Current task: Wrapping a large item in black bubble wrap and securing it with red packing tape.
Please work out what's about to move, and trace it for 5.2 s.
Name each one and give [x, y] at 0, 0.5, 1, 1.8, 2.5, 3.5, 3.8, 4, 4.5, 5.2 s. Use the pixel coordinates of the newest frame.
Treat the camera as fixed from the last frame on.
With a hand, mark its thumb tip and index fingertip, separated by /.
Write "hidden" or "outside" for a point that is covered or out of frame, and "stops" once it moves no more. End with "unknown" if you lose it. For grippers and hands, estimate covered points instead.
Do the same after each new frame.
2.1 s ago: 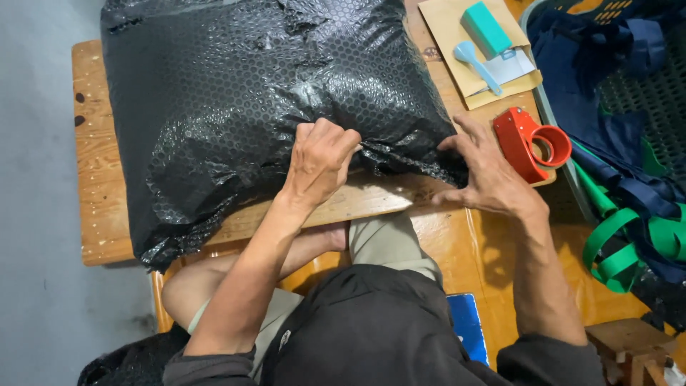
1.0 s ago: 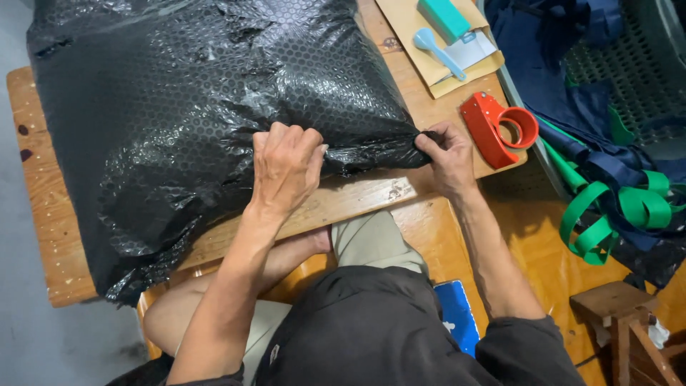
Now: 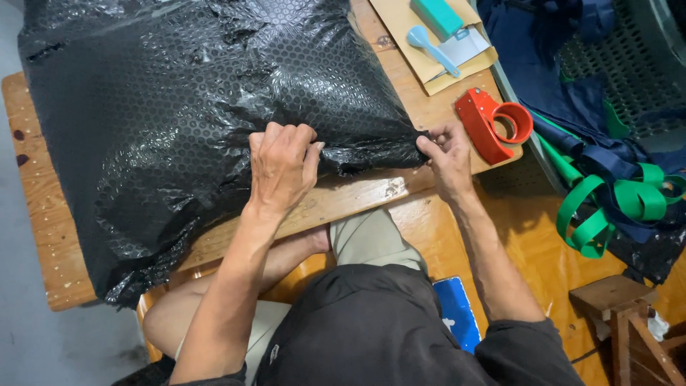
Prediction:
large black bubble-wrapped package: [206, 109] [213, 108] [210, 109] [219, 126] stops
red tape dispenser: [491, 125] [493, 119] [426, 238] [341, 275] [333, 274] [336, 276] [334, 283] [338, 276] stops
left hand: [321, 142]/[314, 140] [321, 136]/[312, 136] [323, 133]/[315, 131] [310, 241]/[300, 231] [300, 242]/[285, 230] [299, 241]/[286, 230] [295, 240]/[284, 229] [297, 239]/[285, 230] [299, 239]/[285, 230] [291, 239]/[278, 232]
right hand: [421, 136]/[434, 131] [475, 143]/[499, 137] [428, 248]/[426, 244] [354, 290]/[354, 284] [341, 306]/[357, 286] [342, 309]/[356, 292] [341, 313]/[358, 291] [341, 309]/[356, 293] stops

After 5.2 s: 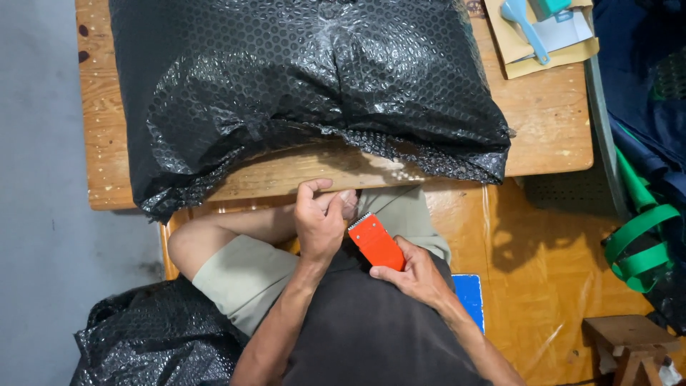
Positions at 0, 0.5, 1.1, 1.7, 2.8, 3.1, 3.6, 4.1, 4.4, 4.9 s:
red tape dispenser: [376, 242] [382, 233] [445, 228] [575, 131] stops
strip of clear tape: hidden hidden hidden [419, 198] [409, 204] [408, 200] [405, 198] [403, 200] [399, 204] [394, 213]
left hand: [341, 195]/[330, 185] [368, 206]/[359, 198] [452, 270]/[457, 264] [351, 191]/[393, 185] [344, 225]/[381, 191] [333, 225]/[378, 190] [334, 228]/[378, 192] [326, 234]/[378, 191] [320, 229]/[373, 187] [310, 217]/[373, 182]
right hand: [372, 275]/[392, 264] [370, 263]/[390, 255] [432, 244]/[437, 243] [540, 148]/[576, 147] [413, 212]/[415, 214] [407, 211]/[416, 203] [401, 200]/[406, 193] [403, 199]/[402, 201] [398, 205]/[398, 207] [394, 225]/[396, 229]

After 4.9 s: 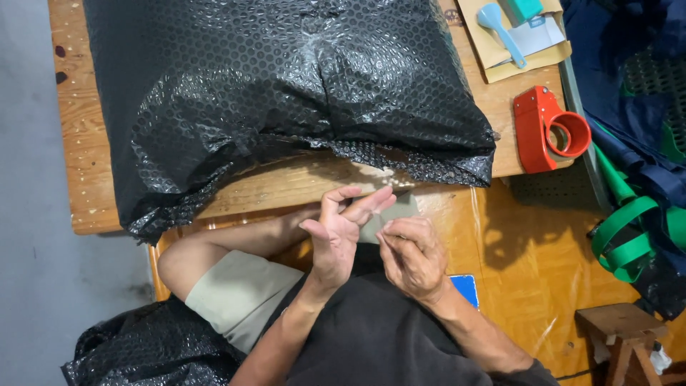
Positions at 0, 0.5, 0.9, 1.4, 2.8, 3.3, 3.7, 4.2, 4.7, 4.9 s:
strip of clear tape: [379, 219] [397, 222] [404, 149] [437, 85] [408, 111] [414, 111] [409, 83] [410, 105] [409, 85] [411, 79]
left hand: [295, 229]/[357, 189] [363, 195]/[349, 172] [379, 145]/[371, 145] [371, 134]/[365, 119] [352, 148]/[368, 109] [352, 153]/[369, 106] [362, 134]/[359, 120] [367, 134]/[358, 116] [364, 116]/[351, 113] [365, 115]/[359, 116]
right hand: [380, 231]/[383, 235] [388, 237]/[403, 232] [402, 153]/[420, 159] [414, 117]/[451, 91] [389, 136]/[419, 118] [390, 138]/[422, 125] [387, 112]/[420, 90] [388, 128]/[421, 108] [387, 111]/[420, 89] [388, 109]/[425, 83]

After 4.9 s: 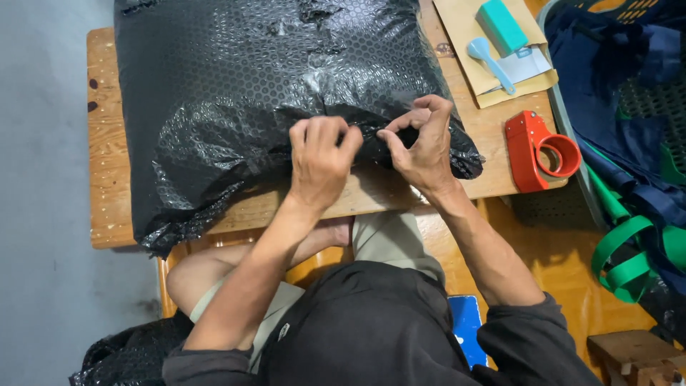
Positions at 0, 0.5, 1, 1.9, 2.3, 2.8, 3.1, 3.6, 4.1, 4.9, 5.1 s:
strip of clear tape: [404, 102] [401, 99] [406, 128] [403, 97] [403, 100] [385, 138] [374, 135] [375, 130] [370, 130] hidden hidden
left hand: [360, 135]/[355, 136] [368, 148]/[364, 133] [344, 142]/[342, 126] [357, 136]/[359, 128] [377, 147]/[365, 128] [377, 143]/[363, 128] [376, 144]/[364, 127] [378, 146]/[364, 128] [370, 140]/[357, 121] [365, 144]/[372, 123] [367, 144]/[373, 123]
right hand: [383, 129]/[417, 105] [384, 130]/[417, 104] [389, 150]/[416, 130] [382, 131]/[415, 104] [382, 133]/[415, 102] [391, 139]/[397, 135] [377, 139]/[390, 134] [371, 134]/[388, 126] [364, 132]/[410, 88] [401, 120]/[418, 88] [378, 133]/[410, 94]

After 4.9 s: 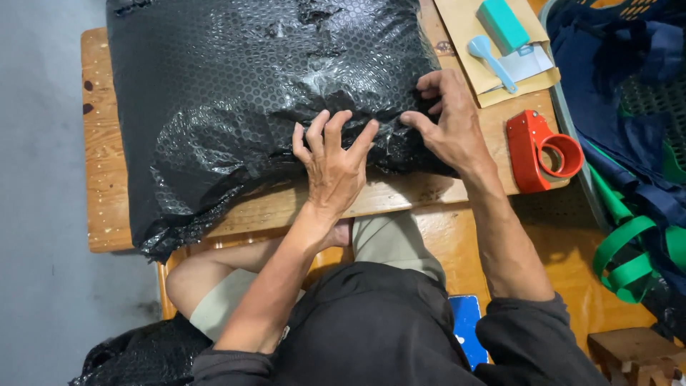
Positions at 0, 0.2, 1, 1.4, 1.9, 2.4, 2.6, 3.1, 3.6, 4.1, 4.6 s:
large black bubble-wrapped package: [277, 89] [277, 90] [277, 93] [275, 92] [281, 87] [282, 81] [293, 80] [305, 77] [242, 77] [224, 84] [235, 85]
left hand: [366, 145]/[373, 124] [368, 145]/[374, 124] [359, 137]/[371, 123] [357, 142]/[360, 118] [186, 157]/[128, 144] [173, 166]/[164, 154] [193, 163]/[178, 150] [197, 192]/[162, 156] [121, 199]/[102, 182] [226, 185]/[201, 168] [399, 172]/[404, 157]
right hand: [402, 121]/[419, 89] [379, 134]/[411, 94] [390, 129]/[409, 103] [365, 124]/[403, 99] [369, 135]/[432, 65] [379, 130]/[441, 56] [395, 122]/[446, 55] [407, 118]/[458, 57] [333, 127]/[393, 70] [443, 144]/[439, 124] [409, 185]/[416, 175]

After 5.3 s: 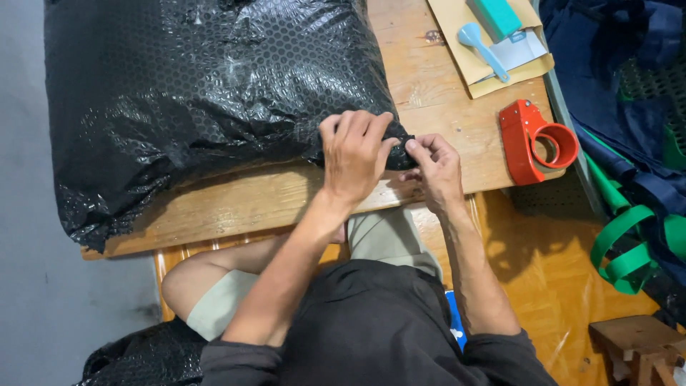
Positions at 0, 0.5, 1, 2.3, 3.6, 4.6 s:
left hand: [396, 139]/[391, 120] [387, 174]/[381, 164] [395, 156]/[399, 148] [382, 147]/[356, 151] [374, 164]/[364, 174] [384, 182]/[359, 173]
right hand: [410, 143]/[413, 144] [406, 147]/[417, 141] [397, 160]/[403, 158] [407, 143]/[416, 147] [400, 183]/[407, 168] [394, 177]/[379, 164]

